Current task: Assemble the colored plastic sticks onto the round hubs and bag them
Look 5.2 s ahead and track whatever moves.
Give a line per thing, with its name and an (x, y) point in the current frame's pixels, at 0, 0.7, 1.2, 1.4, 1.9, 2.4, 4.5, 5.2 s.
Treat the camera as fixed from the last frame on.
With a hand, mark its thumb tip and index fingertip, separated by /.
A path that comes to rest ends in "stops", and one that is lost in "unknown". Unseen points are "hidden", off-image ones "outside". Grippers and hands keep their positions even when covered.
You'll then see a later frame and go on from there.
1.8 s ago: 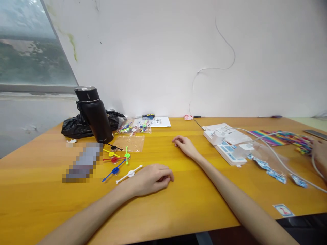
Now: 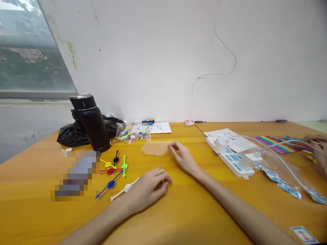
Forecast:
clear plastic zip bag: (156, 148) (155, 157) (164, 164) (165, 162) (166, 164) (166, 156) (168, 181) (158, 155)
white plastic arrow spinner: (127, 187) hidden hidden hidden hidden hidden hidden (180, 115)
left hand: (166, 182)/(172, 185) (158, 167)/(153, 143) (160, 167)/(159, 149) (159, 164)/(160, 150) (160, 165)/(163, 153) (154, 155)/(149, 141) (169, 188)/(169, 160) (157, 165)/(153, 145)
right hand: (171, 146)/(169, 148) (165, 163)/(163, 154) (177, 151)/(174, 147) (179, 150)/(174, 146) (176, 153)/(177, 154) (179, 149)/(174, 151) unknown

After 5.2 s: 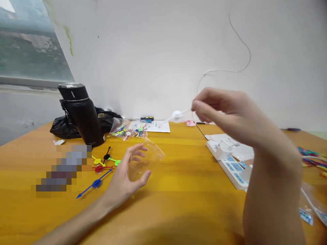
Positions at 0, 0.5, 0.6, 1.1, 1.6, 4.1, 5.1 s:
clear plastic zip bag: (147, 159) (143, 170) (144, 170) (151, 183) (149, 182) hidden (143, 166)
white plastic arrow spinner: (177, 115) (142, 166) (136, 169) hidden hidden hidden hidden
green plastic arrow spinner: (118, 163) (118, 163) (118, 163) (118, 163) (127, 151) hidden hidden
blue plastic arrow spinner: (97, 183) (97, 183) (97, 183) (97, 183) (97, 183) (97, 162) (136, 169)
left hand: (147, 169)/(144, 146) (149, 169)/(145, 149) (149, 169)/(146, 149) (155, 200)/(158, 164) (153, 195)/(154, 164) unknown
right hand: (196, 106)/(199, 115) (146, 149)/(152, 155) (145, 137)/(148, 144) (130, 145)/(134, 147) (135, 146)/(136, 149) (110, 155)/(102, 160) (148, 149)/(145, 153)

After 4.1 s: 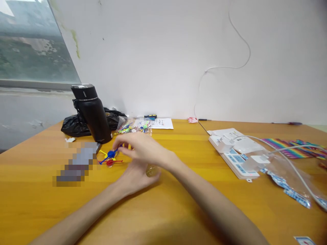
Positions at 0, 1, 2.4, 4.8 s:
clear plastic zip bag: hidden (151, 158) (151, 170) (157, 162)
blue plastic arrow spinner: (111, 154) (145, 161) hidden hidden
right hand: (122, 148)/(116, 152) (156, 142)/(153, 147) (122, 152)/(115, 158) (117, 169)/(112, 166)

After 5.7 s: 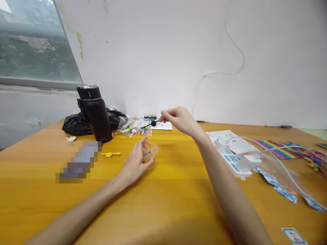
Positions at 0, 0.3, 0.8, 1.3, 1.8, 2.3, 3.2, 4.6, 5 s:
clear plastic zip bag: (150, 152) (149, 152) (149, 154) (149, 155) (149, 156) (147, 152) (142, 155) (132, 172) (142, 156)
green plastic arrow spinner: hidden hidden hidden hidden hidden hidden hidden (122, 182) (146, 164)
blue plastic arrow spinner: (147, 154) (146, 154) (146, 154) (146, 153) (145, 153) (145, 152) hidden hidden (139, 157)
black plastic arrow spinner: (153, 123) (162, 132) hidden hidden hidden hidden hidden (129, 169) (144, 155)
yellow plastic arrow spinner: (108, 154) (108, 154) (108, 154) (108, 154) (119, 132) (157, 127) (144, 150) (137, 171) (148, 151)
right hand: (163, 114)/(160, 123) (168, 119)/(168, 130) (149, 134)/(148, 142) (111, 151)/(113, 152) (116, 136)/(120, 136) (156, 128)/(159, 130) (149, 146)/(149, 149) (146, 156)/(148, 160) (154, 142)/(157, 146)

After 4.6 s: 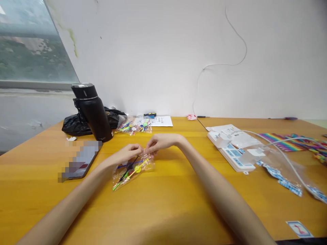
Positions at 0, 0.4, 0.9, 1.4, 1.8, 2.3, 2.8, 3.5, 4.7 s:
clear plastic zip bag: (133, 170) (142, 154) (149, 143) (148, 154) (147, 156) (148, 160) (148, 155) (146, 152) (144, 136)
white plastic arrow spinner: hidden (135, 156) (141, 150) (141, 158) (139, 158) (140, 164) (140, 161) (137, 158) hidden
green plastic arrow spinner: (123, 181) (147, 162) (155, 153) (152, 160) (151, 164) (155, 171) (155, 166) (152, 163) hidden
blue plastic arrow spinner: hidden (139, 156) (146, 149) (145, 159) (143, 161) (144, 167) (145, 164) (141, 159) hidden
black plastic arrow spinner: (129, 167) (143, 153) (147, 147) (147, 156) (145, 156) (146, 161) (145, 157) (144, 157) hidden
yellow plastic arrow spinner: (137, 169) (148, 149) (150, 142) (150, 151) (149, 151) (150, 154) (149, 152) (147, 149) (144, 132)
left hand: (144, 150)/(141, 155) (140, 136)/(138, 138) (137, 133)/(136, 135) (148, 143)/(145, 142) (145, 140)/(143, 140) (146, 141)/(146, 134) (146, 141)/(145, 138) (141, 136)/(136, 126) (148, 142)/(146, 136)
right hand: (146, 154)/(148, 158) (154, 139)/(157, 144) (158, 130)/(159, 132) (158, 135)/(156, 135) (159, 131)/(156, 132) (160, 144)/(157, 142) (154, 141)/(158, 142) (156, 133)/(153, 129) (152, 138)/(152, 137)

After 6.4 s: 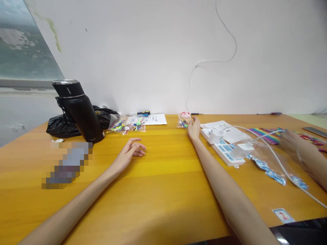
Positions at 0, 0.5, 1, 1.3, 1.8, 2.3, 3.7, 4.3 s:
left hand: (141, 143)/(141, 141) (142, 146)/(144, 148) (137, 148)/(141, 153) (137, 149)/(140, 153) (138, 150)/(141, 153) stops
right hand: (193, 121)/(192, 117) (173, 121)/(168, 122) (157, 132)/(155, 133) (158, 138)/(155, 137) (169, 146)/(166, 147) stops

